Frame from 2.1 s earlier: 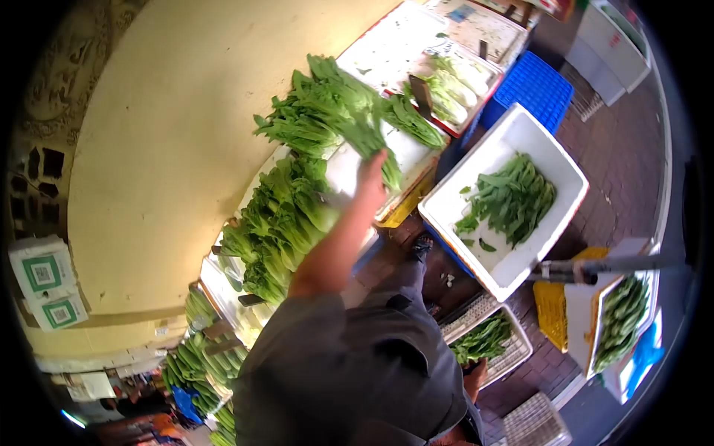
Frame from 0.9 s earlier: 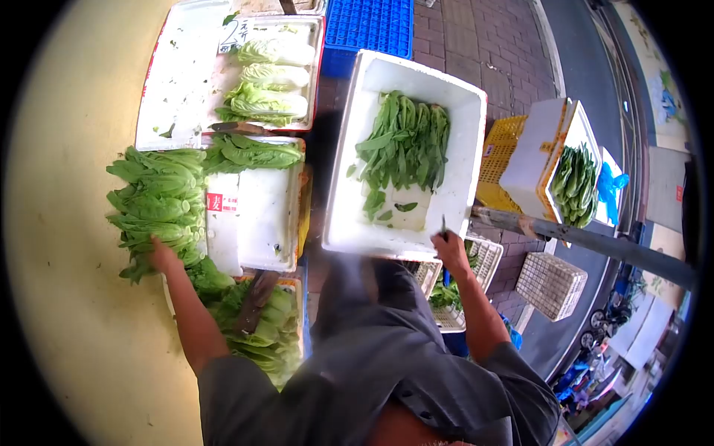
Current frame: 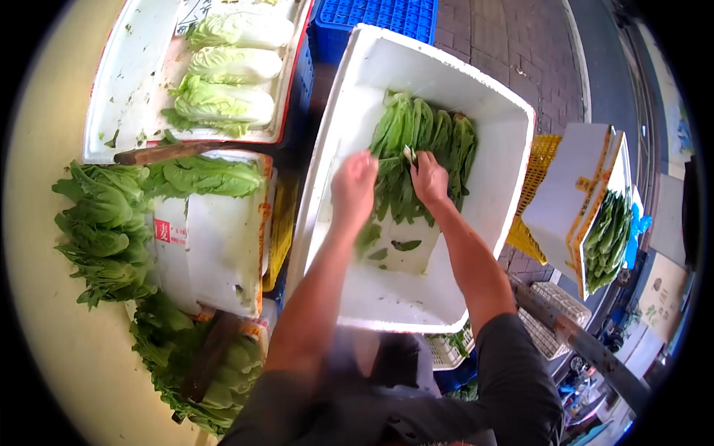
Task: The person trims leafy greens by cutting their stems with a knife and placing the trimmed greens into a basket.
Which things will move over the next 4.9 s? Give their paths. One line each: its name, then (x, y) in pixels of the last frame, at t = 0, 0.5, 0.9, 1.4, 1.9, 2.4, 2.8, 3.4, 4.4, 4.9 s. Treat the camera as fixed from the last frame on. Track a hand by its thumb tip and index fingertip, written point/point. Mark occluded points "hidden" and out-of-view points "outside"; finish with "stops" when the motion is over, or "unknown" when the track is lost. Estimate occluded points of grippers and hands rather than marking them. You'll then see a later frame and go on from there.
long-leaf lettuce head: (389, 139) (392, 128) (396, 154) (403, 232) (416, 240) (411, 297) (458, 314) (474, 334) (512, 366) (495, 369)
blue-handled knife: (411, 159) (432, 204) (443, 161) (467, 254) (488, 346) (485, 383) (494, 415) (496, 413) (503, 441) (487, 437)
bunch of loose green leaves: hidden hidden hidden (336, 251) (337, 217) (347, 213) (352, 210) stops
left hand: (374, 160)/(366, 156) (408, 134)/(389, 133) (407, 175)/(393, 167) (404, 270)/(403, 244) (363, 250)/(332, 239) (454, 388)/(467, 351) (481, 391)/(491, 365) (504, 394)/(509, 374) (531, 401)/(525, 394) (524, 396)/(518, 395)
right hand: (413, 166)/(417, 156) (424, 199)/(428, 202) (431, 167)/(442, 149) (453, 264)/(465, 250) (490, 328)/(491, 329) (475, 388)/(480, 378) (492, 421)/(492, 408) (484, 425)/(497, 409) (507, 437)/(521, 429) (505, 429)/(512, 415)

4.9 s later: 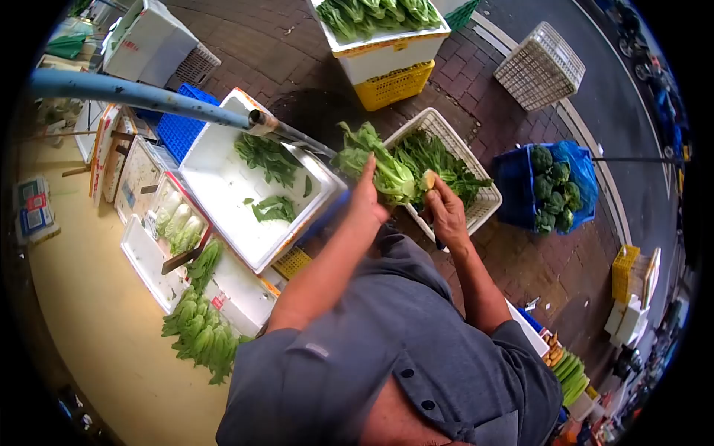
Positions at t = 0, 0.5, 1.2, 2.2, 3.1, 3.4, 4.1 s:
long-leaf lettuce head: (385, 169) (401, 161) (423, 174) (437, 169) (396, 170) (392, 180) (389, 182)
blue-handled knife: (433, 217) (446, 218) (456, 238) (448, 245) (472, 233) (460, 225) hidden
left hand: (372, 155)/(391, 158) (408, 166)/(413, 170) (433, 181)/(433, 182) (442, 163)/(451, 169) (409, 190)/(408, 188) (398, 210)/(398, 205) (389, 218)/(390, 206)
right hand: (430, 191)/(427, 172) (436, 194)/(434, 198) (449, 209)/(450, 205) (459, 210)/(445, 215) (468, 220)/(468, 223) (465, 196)/(453, 193) (451, 160)/(450, 157)

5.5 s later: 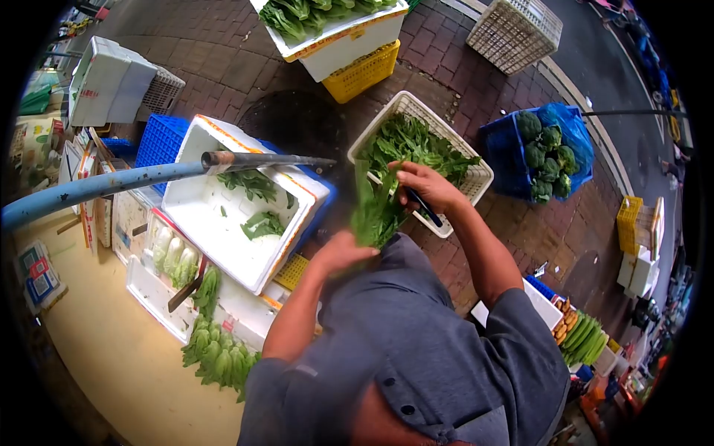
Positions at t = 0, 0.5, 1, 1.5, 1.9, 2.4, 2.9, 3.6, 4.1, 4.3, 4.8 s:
long-leaf lettuce head: (377, 207) (377, 209) (374, 216) (358, 204) (371, 182) (371, 184) (365, 181) (348, 194) (201, 324) (205, 361) (240, 392)
blue-handled knife: (411, 195) (436, 202) (418, 203) (454, 215) (404, 228) (409, 234) (423, 238) (412, 243) hidden hidden hidden
left hand: (374, 251)/(372, 242) (370, 256)/(366, 242) (366, 257)/(369, 245) (362, 220)/(364, 213) (395, 190)/(394, 188) (373, 196)/(388, 192) (369, 196)/(381, 191) (347, 213)/(359, 209) (211, 339)/(212, 317) (213, 360)/(213, 348) (236, 388)/(245, 391)
right hand: (399, 171)/(391, 173) (427, 172)/(416, 173) (408, 189)/(414, 199) (450, 186)/(450, 190) (385, 228)/(397, 201) (398, 220)/(390, 210) (410, 219)/(410, 221) (398, 219)/(399, 211) (368, 222)/(380, 222) (363, 216)/(378, 210) (351, 215)/(363, 209)

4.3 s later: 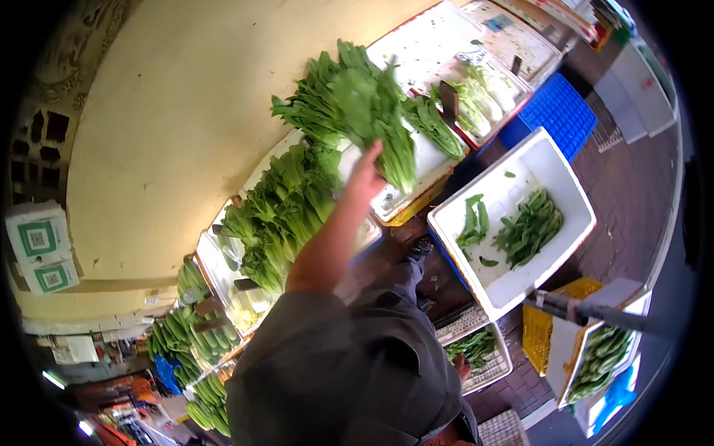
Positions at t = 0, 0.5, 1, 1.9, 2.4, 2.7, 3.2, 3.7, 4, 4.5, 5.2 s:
long-leaf lettuce head: (376, 120) (292, 114) (309, 117) stops
long-leaf lettuce head: hidden hidden hidden (527, 211) (527, 211) (527, 211) (527, 211) (526, 213) (521, 222) (528, 206) (523, 237)
blue-handled knife: hidden hidden hidden (484, 250) (477, 242) (508, 247) (496, 366) (539, 196) (540, 188) (538, 207) (525, 270)
bunch of loose green leaves: (474, 223) (474, 223) (474, 223) (479, 216) (484, 214) (509, 227) (504, 350) hidden hidden hidden hidden
left hand: (380, 142)/(391, 141) (300, 113)/(290, 120) (313, 121)/(306, 118) (475, 223)/(470, 216) (477, 218)/(473, 228) (499, 224)/(496, 230) (501, 169)/(492, 159) (495, 174)/(489, 167) (495, 174)/(489, 167) (497, 174)/(489, 166) (529, 222)/(537, 233)
right hand: (460, 353)/(456, 359) (465, 344)/(463, 351) (471, 319)/(470, 324) (480, 236)/(486, 239) (477, 226)/(477, 232) (505, 244)/(506, 246) (492, 364)/(504, 364) (537, 195)/(543, 199) (537, 191)/(541, 195) (535, 202)/(547, 195) (516, 260)/(541, 251)

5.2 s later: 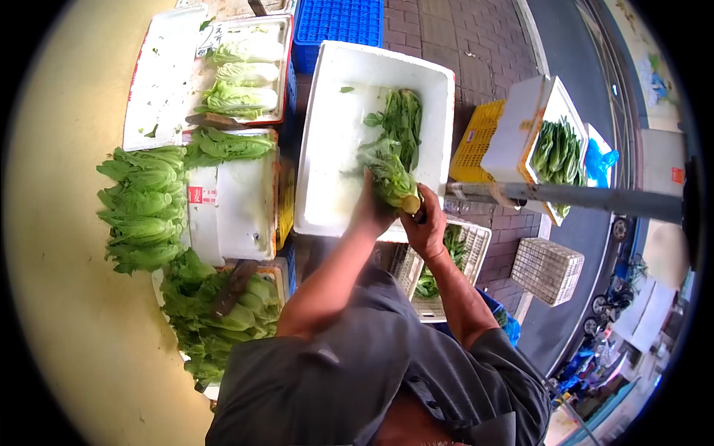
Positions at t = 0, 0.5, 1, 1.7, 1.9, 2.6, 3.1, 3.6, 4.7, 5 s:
long-leaf lettuce head: (390, 176) (413, 215) (470, 261) (493, 284) (492, 281) (498, 284) (503, 281) (505, 294) (509, 289) (503, 284)
blue-handled knife: (419, 214) (464, 273) (484, 323) (496, 342) (494, 347) (494, 337) (478, 347) (489, 342) (477, 341) (473, 337)
left hand: (382, 173)/(402, 165) (421, 224)/(428, 214) (479, 264)/(477, 263) (507, 287)/(497, 283) (512, 294)/(501, 286) (513, 306)/(508, 290) (513, 305)/(511, 289) (515, 303)/(509, 299) (515, 304)/(518, 301) (510, 302)/(512, 298)
right hand: (403, 211)/(420, 184) (457, 280)/(474, 258) (474, 325)/(499, 303) (496, 339)/(504, 326) (505, 339)/(504, 326) (500, 329)/(494, 330) (499, 332)/(490, 327) (488, 335)/(504, 331) (495, 333)/(493, 335) (490, 331)/(489, 332)

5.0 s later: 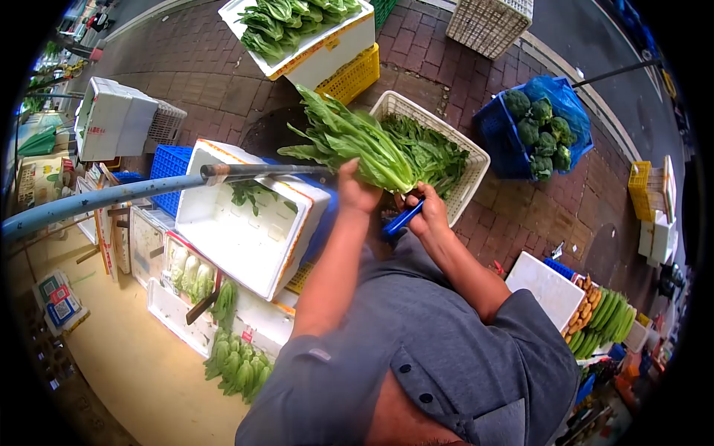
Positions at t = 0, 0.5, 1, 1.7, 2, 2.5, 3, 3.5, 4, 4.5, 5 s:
long-leaf lettuce head: (359, 145) (353, 144) (354, 144) (352, 166) (357, 157) (354, 157) (368, 165) (380, 175) (380, 180) (377, 161) (374, 164)
blue-handled knife: (406, 215) (429, 196) (414, 196) (434, 194) (426, 198) (411, 214) (416, 201) (418, 206) (420, 203) (445, 212) (440, 216)
left hand: (353, 160)/(369, 144) (364, 162)/(374, 151) (378, 166)/(369, 153) (360, 169)/(361, 165) (361, 169)/(365, 159) (360, 167)/(365, 158) (360, 157)/(372, 153) (370, 162)/(384, 162) (371, 167)/(385, 169) (373, 163)/(387, 157) (384, 189)/(384, 178)
right hand: (420, 182)/(418, 186) (418, 191)/(424, 184) (406, 191)/(413, 188) (425, 178)/(425, 180) (412, 183)/(412, 188) (417, 180)/(413, 189) (411, 207)/(419, 176) (407, 212)/(408, 181) (412, 203)/(410, 179) (464, 173)/(442, 188) (436, 179)/(427, 184)

